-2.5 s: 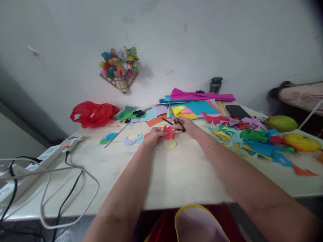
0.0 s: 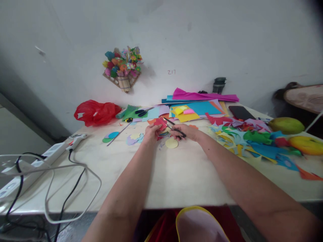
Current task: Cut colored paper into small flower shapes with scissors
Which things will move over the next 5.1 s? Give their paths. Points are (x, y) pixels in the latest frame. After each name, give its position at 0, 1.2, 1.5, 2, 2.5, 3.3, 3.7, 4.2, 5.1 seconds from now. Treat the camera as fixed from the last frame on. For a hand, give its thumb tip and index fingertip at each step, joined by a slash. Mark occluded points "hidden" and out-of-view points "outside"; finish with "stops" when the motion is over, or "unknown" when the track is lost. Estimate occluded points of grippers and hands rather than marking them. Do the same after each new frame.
red paper flower: (160, 124) (160, 125) (160, 125) (160, 125) (161, 125) (163, 126) (164, 126) (165, 126) (169, 131)
left hand: (163, 125)/(161, 123) (162, 125)/(161, 123) (162, 125)/(161, 124) (162, 125)/(161, 123) (162, 125)/(161, 124) (164, 126)/(163, 124) (165, 126)/(164, 126) (166, 126)/(165, 125) (169, 132)/(167, 130)
right hand: (168, 134)/(172, 134) (168, 137)/(171, 134) (168, 137)/(170, 134) (168, 136)/(170, 133) (168, 136)/(170, 133) (168, 135)/(169, 131) (167, 134)/(169, 131) (167, 134)/(170, 131) (171, 130)/(173, 124)

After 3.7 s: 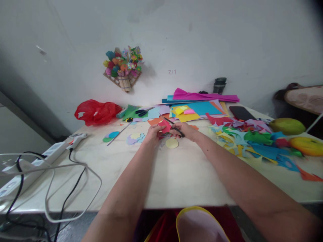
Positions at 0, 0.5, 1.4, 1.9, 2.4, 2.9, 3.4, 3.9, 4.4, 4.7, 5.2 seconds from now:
red paper flower: (165, 126) (166, 126) (169, 131) (173, 136) (169, 127) (165, 125) (162, 124) stops
left hand: (166, 126)/(164, 125) (167, 126)/(166, 125) (170, 131)/(168, 130) (172, 136)/(171, 135) (169, 130)/(166, 130) (166, 127)/(164, 126) (164, 126)/(161, 125) stops
right hand: (168, 134)/(170, 131) (167, 134)/(171, 131) (171, 130)/(174, 124) (173, 130)/(172, 124) (172, 129)/(174, 123) (171, 128)/(173, 127) (171, 130)/(174, 133) stops

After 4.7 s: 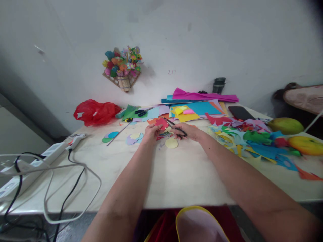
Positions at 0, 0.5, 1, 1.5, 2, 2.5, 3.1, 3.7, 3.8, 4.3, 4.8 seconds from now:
black-handled scissors: (175, 129) (175, 129) (174, 129) (174, 129) (174, 128) (174, 128) (174, 126) (177, 126) (178, 128) (178, 135) (180, 136)
red paper flower: (161, 124) (161, 124) (162, 124) (163, 125) (164, 126) (164, 126) (164, 126) (166, 126) (166, 126) (164, 127) (167, 131)
left hand: (162, 126)/(160, 125) (162, 125)/(160, 125) (163, 126)/(161, 126) (164, 127)/(163, 126) (165, 127)/(164, 126) (166, 127)/(165, 127) (165, 127)/(163, 127) (168, 128)/(166, 129) (168, 128)/(166, 129) (169, 128)/(165, 132) (172, 130)/(165, 134)
right hand: (169, 132)/(173, 134) (170, 132)/(172, 134) (169, 132)/(172, 133) (168, 131)/(171, 132) (168, 132)/(172, 132) (167, 133)/(171, 131) (167, 131)/(171, 130) (177, 132)/(180, 128) (177, 133)/(179, 129) (182, 136)/(178, 132) (175, 123)/(176, 124)

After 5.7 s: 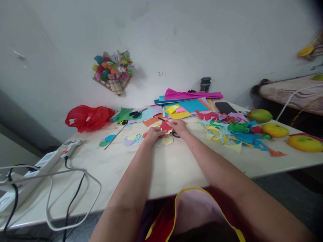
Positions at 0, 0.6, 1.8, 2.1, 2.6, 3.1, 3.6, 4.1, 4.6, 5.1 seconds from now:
black-handled scissors: (174, 133) (174, 133) (174, 133) (174, 133) (174, 133) (172, 130) (171, 129) (172, 127) (171, 124) (170, 122)
red paper flower: (166, 126) (187, 123) stops
pale yellow paper flower: (168, 132) (166, 127) (165, 129) (164, 126) (163, 125) (158, 123) stops
left hand: (168, 131)/(164, 133) (167, 129)/(162, 132) (165, 125)/(163, 128) (157, 119)/(163, 125) (165, 127)/(164, 128) (160, 124)/(159, 124) stops
right hand: (167, 122)/(170, 126) (188, 119)/(188, 118) (166, 130)/(170, 130) (168, 127)/(169, 128) (169, 126)/(167, 127) (175, 132)/(173, 128) (175, 131)/(173, 126) (178, 129)/(173, 125) (174, 127)/(173, 124) (169, 125)/(171, 125)

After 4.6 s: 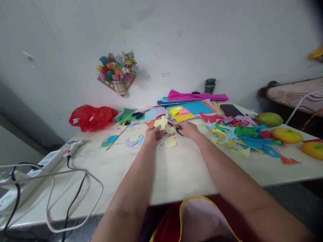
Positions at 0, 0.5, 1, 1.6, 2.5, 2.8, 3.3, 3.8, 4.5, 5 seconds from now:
pale yellow paper flower: (160, 123) (161, 125) (163, 127) (167, 130) (162, 125) (159, 123) stops
left hand: (162, 126)/(161, 125) (162, 127)/(161, 126) (164, 129)/(163, 126) (167, 132)/(167, 130) (165, 127)/(163, 126) (163, 126)/(162, 125) stops
right hand: (177, 129)/(176, 126) (172, 127)/(174, 127) (171, 125)/(173, 122) (170, 127)/(171, 121) (168, 129)/(170, 124) (169, 129)/(172, 129) (170, 131)/(173, 134) (168, 132)/(172, 134) (166, 132)/(173, 134) (170, 132)/(173, 133)

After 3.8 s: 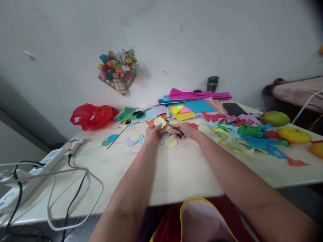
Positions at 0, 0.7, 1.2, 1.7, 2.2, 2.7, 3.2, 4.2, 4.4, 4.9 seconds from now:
pale yellow paper flower: (160, 122) (160, 122) (159, 122) (159, 122) (160, 125) (161, 125) (162, 126) (164, 127) stops

